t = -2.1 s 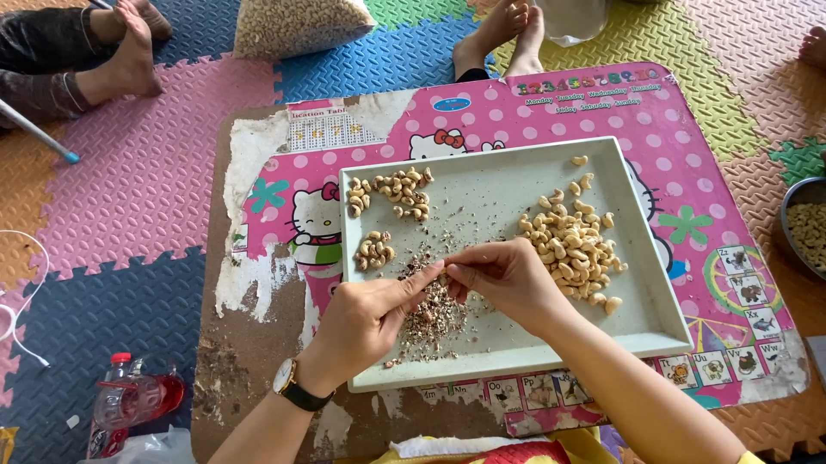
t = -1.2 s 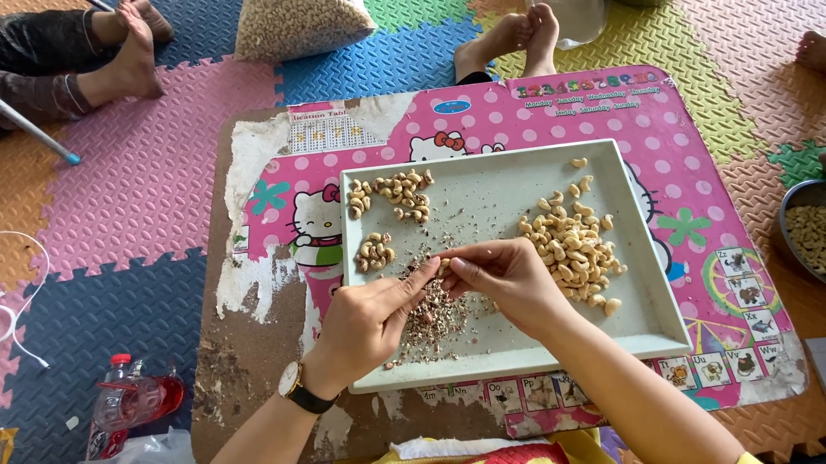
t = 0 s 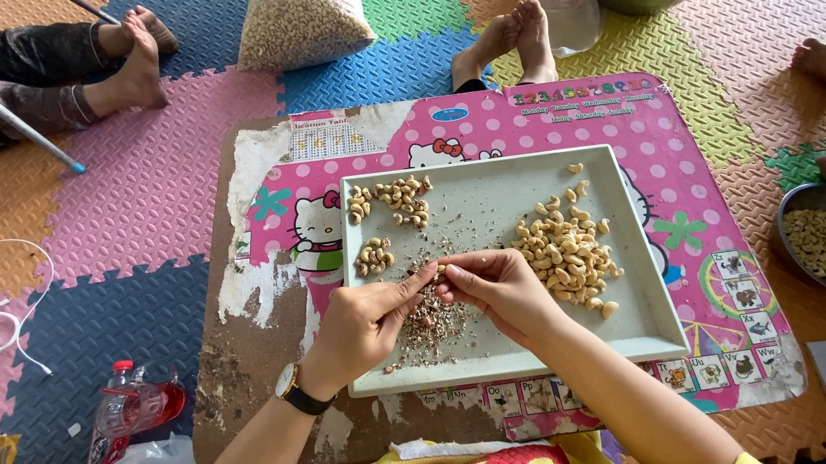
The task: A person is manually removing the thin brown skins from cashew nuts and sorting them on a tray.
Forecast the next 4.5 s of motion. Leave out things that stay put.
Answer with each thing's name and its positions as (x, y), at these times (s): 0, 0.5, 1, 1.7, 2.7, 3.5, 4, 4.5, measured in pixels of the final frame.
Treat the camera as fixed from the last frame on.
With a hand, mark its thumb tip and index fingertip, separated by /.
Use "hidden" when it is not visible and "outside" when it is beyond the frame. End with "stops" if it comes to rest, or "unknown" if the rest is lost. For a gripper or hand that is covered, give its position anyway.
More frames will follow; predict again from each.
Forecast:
cashew nut: (441, 269) (440, 276) (440, 275) (439, 282) (432, 284) (446, 273) stops
left hand: (408, 304)/(435, 269) (406, 306)/(436, 274) (402, 305)/(437, 271) (408, 309)/(438, 271) (397, 312)/(423, 280) (415, 305)/(439, 264) stops

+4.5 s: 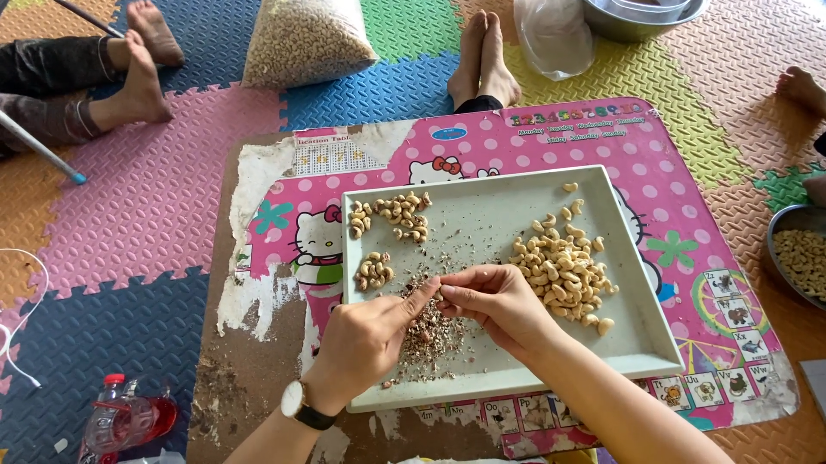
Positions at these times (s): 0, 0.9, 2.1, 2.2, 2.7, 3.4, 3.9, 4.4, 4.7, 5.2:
left hand: (404, 314)/(433, 277) (409, 305)/(433, 273) (406, 317)/(437, 273) (408, 311)/(436, 275) (412, 302)/(421, 263) (419, 310)/(433, 264) (410, 304)/(429, 265) (417, 314)/(436, 265) (415, 320)/(438, 270) (412, 301)/(424, 261)

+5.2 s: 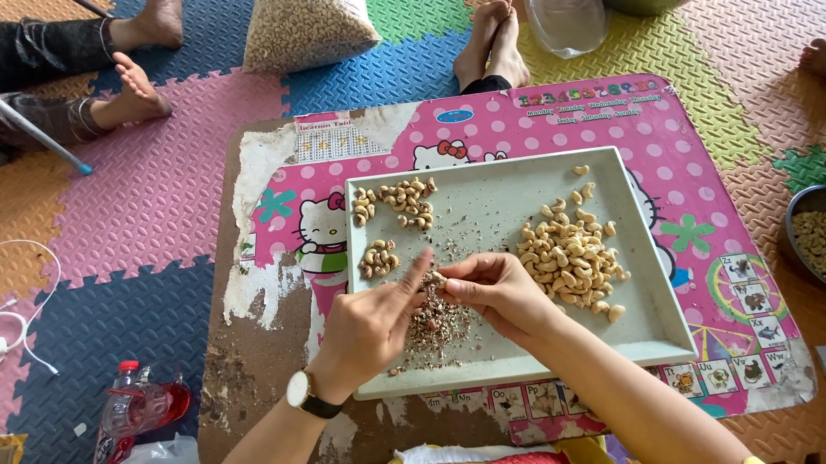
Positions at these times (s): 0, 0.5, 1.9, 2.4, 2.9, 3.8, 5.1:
left hand: (415, 293)/(424, 252) (416, 301)/(415, 275) (420, 304)/(431, 335) (420, 301)/(437, 256) (415, 300)/(438, 258) (421, 303)/(441, 263) (412, 303)/(439, 257)

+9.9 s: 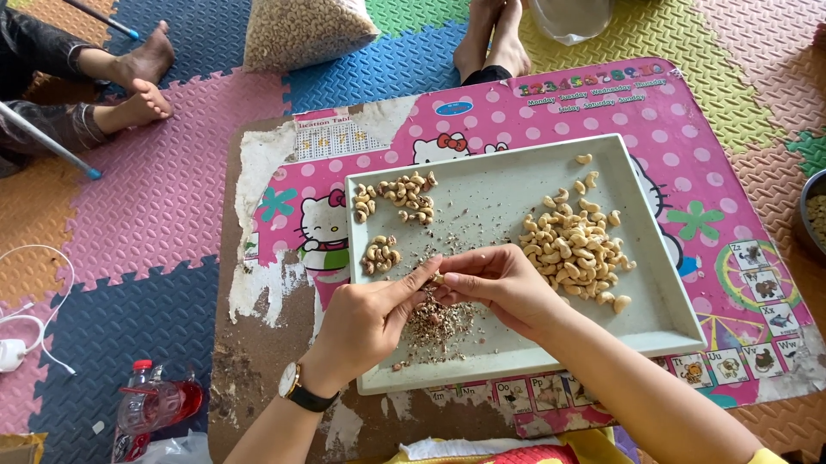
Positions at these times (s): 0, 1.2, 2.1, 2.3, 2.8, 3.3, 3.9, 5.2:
left hand: (413, 300)/(438, 258) (406, 301)/(439, 260) (414, 305)/(440, 262) (411, 300)/(440, 259) (415, 302)/(440, 260) (402, 299)/(430, 250) (408, 296)/(435, 252) (412, 301)/(407, 309)

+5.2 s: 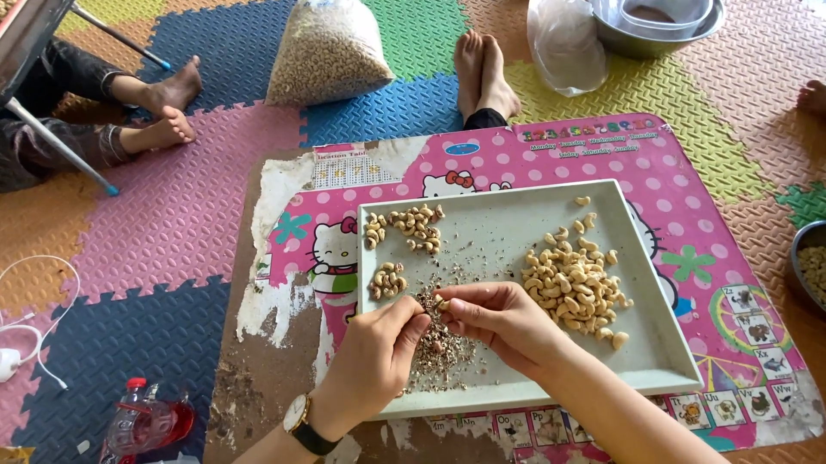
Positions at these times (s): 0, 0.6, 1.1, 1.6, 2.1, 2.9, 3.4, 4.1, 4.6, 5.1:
small dark peeling knife: hidden hidden hidden (382, 325) (388, 333) (385, 333) (389, 322) (401, 332) (403, 337) (396, 355)
left hand: (424, 324)/(419, 331) (425, 321)/(420, 328) (430, 323)/(432, 351) (414, 322)/(412, 319) (421, 328)/(440, 281) (410, 315)/(437, 277) (419, 319)/(428, 308) (428, 331)/(433, 314) (427, 342)/(433, 316) (438, 356)/(442, 336)
right hand: (459, 308)/(443, 293) (457, 307)/(445, 295) (462, 308)/(454, 294) (449, 313)/(445, 296) (463, 307)/(458, 298) (462, 303)/(457, 298) (457, 311)/(448, 297) (572, 291)/(564, 270) (457, 285)/(440, 273) (454, 228)/(420, 200)

